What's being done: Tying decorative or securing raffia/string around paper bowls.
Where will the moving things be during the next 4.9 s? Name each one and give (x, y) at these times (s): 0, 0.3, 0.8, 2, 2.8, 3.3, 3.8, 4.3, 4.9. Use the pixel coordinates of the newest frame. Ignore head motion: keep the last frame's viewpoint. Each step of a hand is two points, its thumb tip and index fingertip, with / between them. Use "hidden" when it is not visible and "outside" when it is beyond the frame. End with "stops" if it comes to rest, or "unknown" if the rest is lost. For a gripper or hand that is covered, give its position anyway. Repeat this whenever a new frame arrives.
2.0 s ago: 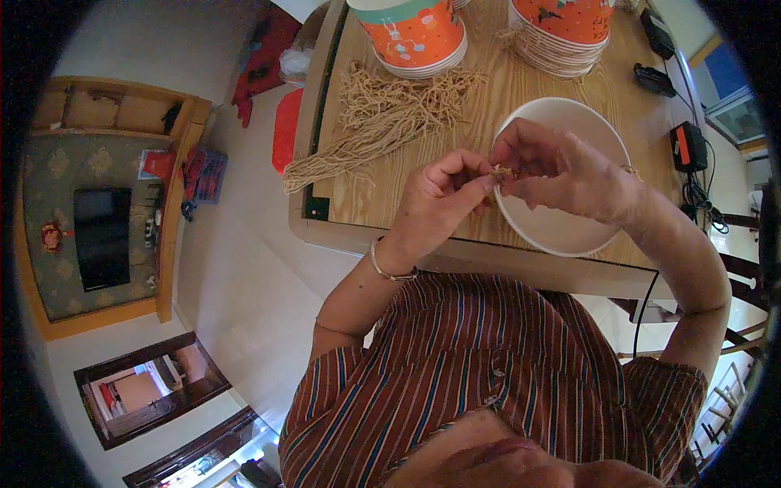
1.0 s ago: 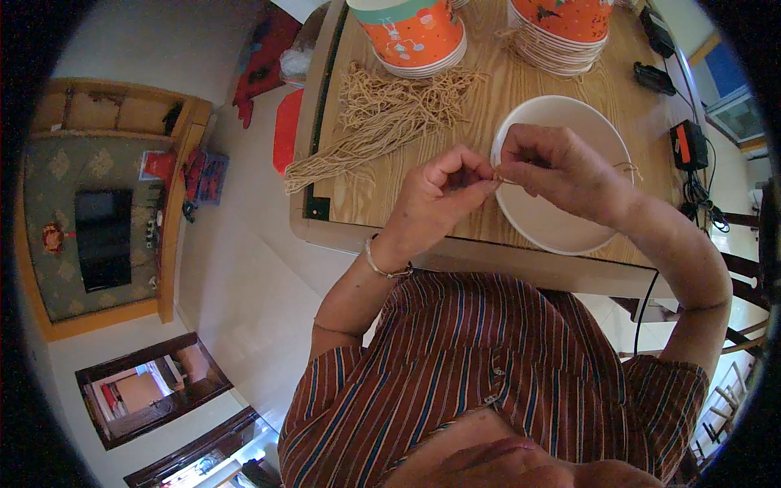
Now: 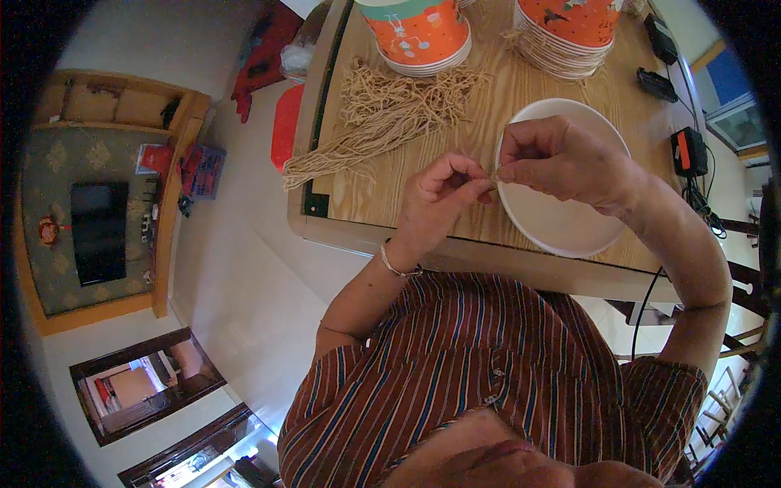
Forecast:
orange and green printed paper bowl: (565, 181) (563, 182) (564, 181) (569, 180) (571, 180) (574, 180) (572, 185) (574, 188) (572, 199)
tan raffia string: (494, 178) (492, 176) (491, 172) (499, 172) (495, 168) (490, 155) (526, 163) (548, 155) (566, 115)
left hand: (482, 183)/(481, 176) (485, 188)/(480, 181) (483, 190)/(484, 180) (494, 183)/(489, 166) (492, 190)/(489, 179) (502, 181)/(496, 164) (504, 188)/(497, 182) (517, 193)/(506, 182) (514, 159)/(496, 163)
right hand: (502, 177)/(510, 181) (501, 173)/(510, 176) (499, 174)/(510, 179) (492, 161)/(507, 173) (498, 172)/(509, 177) (495, 168)/(511, 177) (548, 144)/(520, 129) (581, 130)/(558, 112) (584, 110)/(580, 109)

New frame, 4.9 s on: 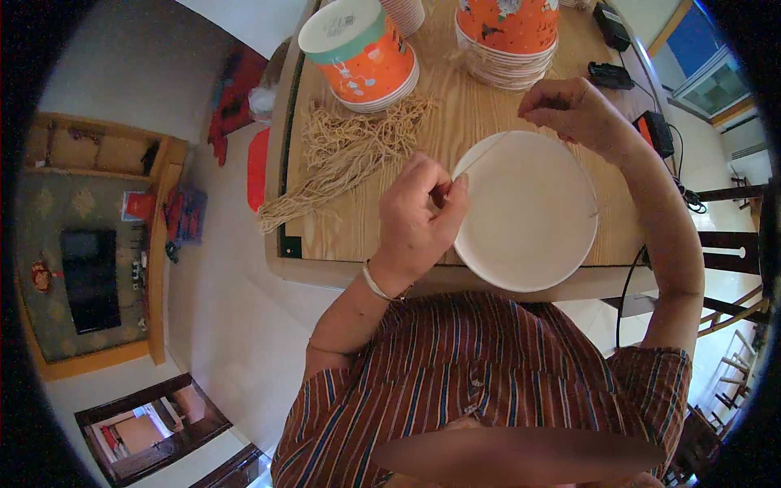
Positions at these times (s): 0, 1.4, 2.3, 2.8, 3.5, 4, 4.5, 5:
orange and green printed paper bowl: (525, 211) (529, 182) hidden hidden outside outside outside outside
tan raffia string: (510, 129) (583, 189) hidden hidden hidden (529, 10) (527, 39) (517, 53)
left hand: (462, 182)/(444, 190) (444, 160)/(434, 159) unknown
right hand: (530, 119)/(527, 119) (581, 193)/(595, 215) unknown

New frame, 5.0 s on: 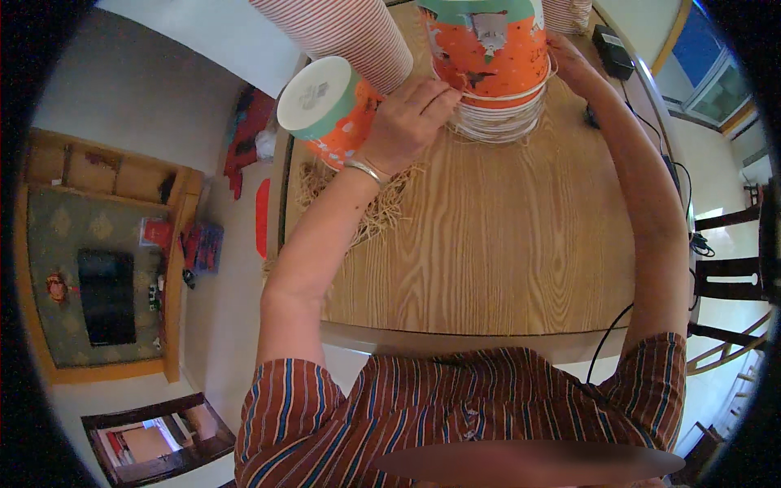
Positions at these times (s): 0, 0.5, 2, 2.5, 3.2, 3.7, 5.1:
tan raffia string: (503, 105) (499, 106) (502, 115) (496, 117) (494, 119) (496, 121) hidden
left hand: (444, 111)/(455, 94) (439, 97)/(439, 82) (438, 104)/(435, 92) (423, 79)/(419, 83) (442, 124)/(445, 102) (438, 154)/(436, 122) (356, 94)/(313, 56)
right hand: (530, 45)/(514, 36) (535, 47)/(521, 41) (545, 56)/(530, 46) (547, 52)/(536, 43) (564, 90)/(552, 75) (545, 144)/(530, 132) (412, 166)/(399, 138)

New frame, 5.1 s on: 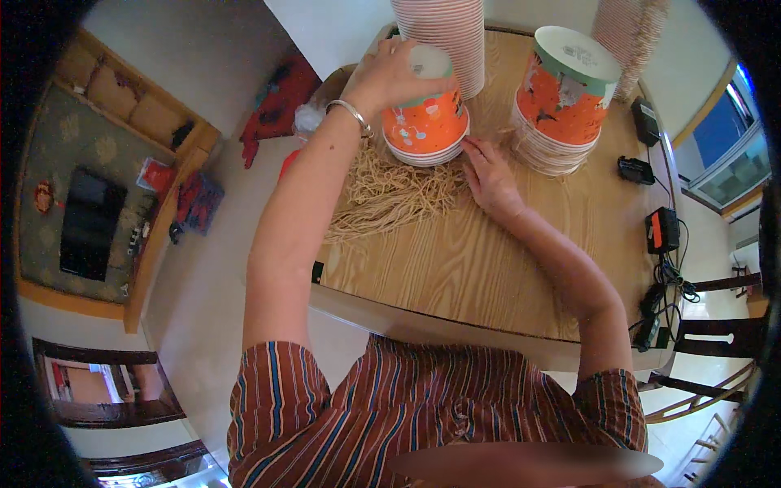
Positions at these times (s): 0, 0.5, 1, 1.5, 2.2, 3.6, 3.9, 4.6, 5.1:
orange and green printed paper bowl: (422, 102) (418, 94) (360, 40) (402, 174) (486, 224) (528, 265) stops
tan raffia string: hidden hidden hidden hidden hidden hidden hidden (357, 196) (493, 204)
left hand: (448, 89)/(412, 44) (449, 84)/(418, 32) outside (293, 155)/(353, 121) (407, 215)/(453, 200) (385, 220)/(379, 217) (379, 220)/(375, 215) (345, 164)/(348, 165) (478, 224)/(475, 212)
right hand: (468, 170)/(464, 142) (467, 171)/(453, 147) (470, 166)/(460, 145) (507, 111)/(489, 94) (505, 138)/(490, 116) (494, 267)/(476, 253) (491, 270)/(474, 257) (488, 259)/(477, 251) (497, 161)/(466, 185)

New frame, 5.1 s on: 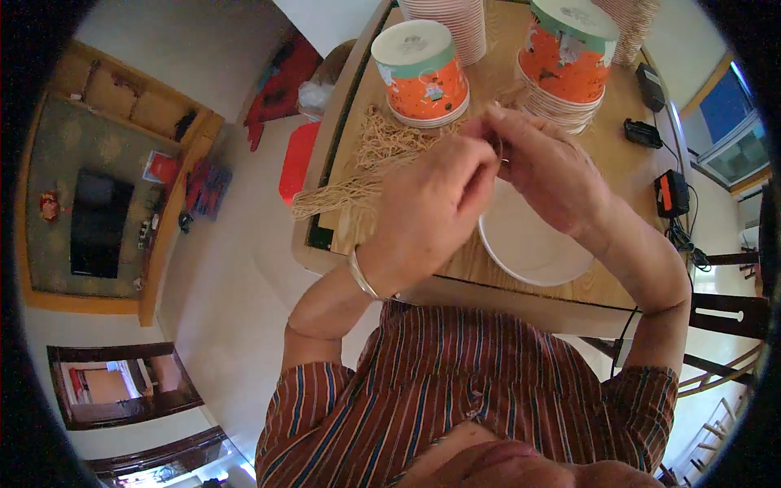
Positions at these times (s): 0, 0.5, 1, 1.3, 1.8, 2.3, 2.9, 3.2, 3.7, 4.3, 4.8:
tan raffia string: (502, 151) (512, 186) (542, 204) (562, 198) (565, 191) (566, 192) (522, 192) (515, 194) (565, 187) (569, 173) (567, 167)
left hand: (488, 172)/(485, 158) (493, 227)/(493, 218) (489, 221)/(513, 195) (500, 204)/(517, 186) (512, 212)/(526, 201) (492, 202)/(502, 196) (499, 198)/(502, 193) (497, 195)/(500, 190) (520, 187)/(501, 211) (503, 193)/(500, 193) (502, 191)/(501, 192)
right hand: (503, 110)/(474, 134) (513, 145)/(485, 167) (534, 222)/(519, 244) (557, 210)/(542, 237) (562, 198)/(549, 235) (633, 199)/(625, 202) (519, 206)/(516, 171) (517, 202)/(521, 195) (526, 204)/(529, 199) (524, 205)/(527, 194) (529, 209)/(530, 196)

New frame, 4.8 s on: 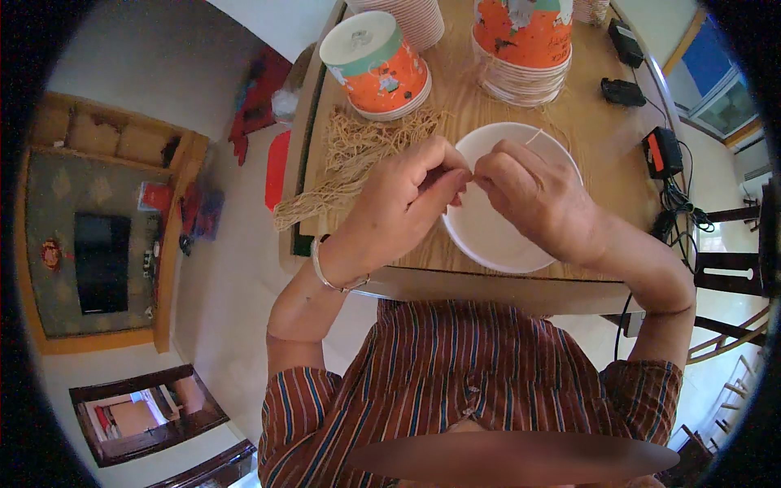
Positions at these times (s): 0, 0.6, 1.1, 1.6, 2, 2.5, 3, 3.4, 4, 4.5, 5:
tan raffia string: (532, 139) (530, 142) (531, 150) (534, 144) (534, 146) (535, 147) (524, 145) (511, 149) (486, 174) (458, 180) (462, 173)
left hand: (461, 176)/(462, 177) (456, 179)/(458, 173) (422, 187)/(423, 179) (437, 212)/(437, 194) (437, 212)/(438, 193) (436, 213)/(436, 201) (421, 195)/(424, 190) (436, 178)/(438, 169) (475, 169)/(478, 163) (462, 174)/(468, 156) (461, 234)/(480, 221)
right hand: (495, 192)/(492, 178) (488, 190)/(489, 176) (474, 202)/(478, 208) (465, 207)/(470, 215) (462, 207)/(467, 215) (454, 205)/(459, 214) (459, 207)/(462, 219) (460, 209)/(464, 213) (479, 226)/(463, 194) (465, 202)/(480, 208) (462, 190)/(471, 210)

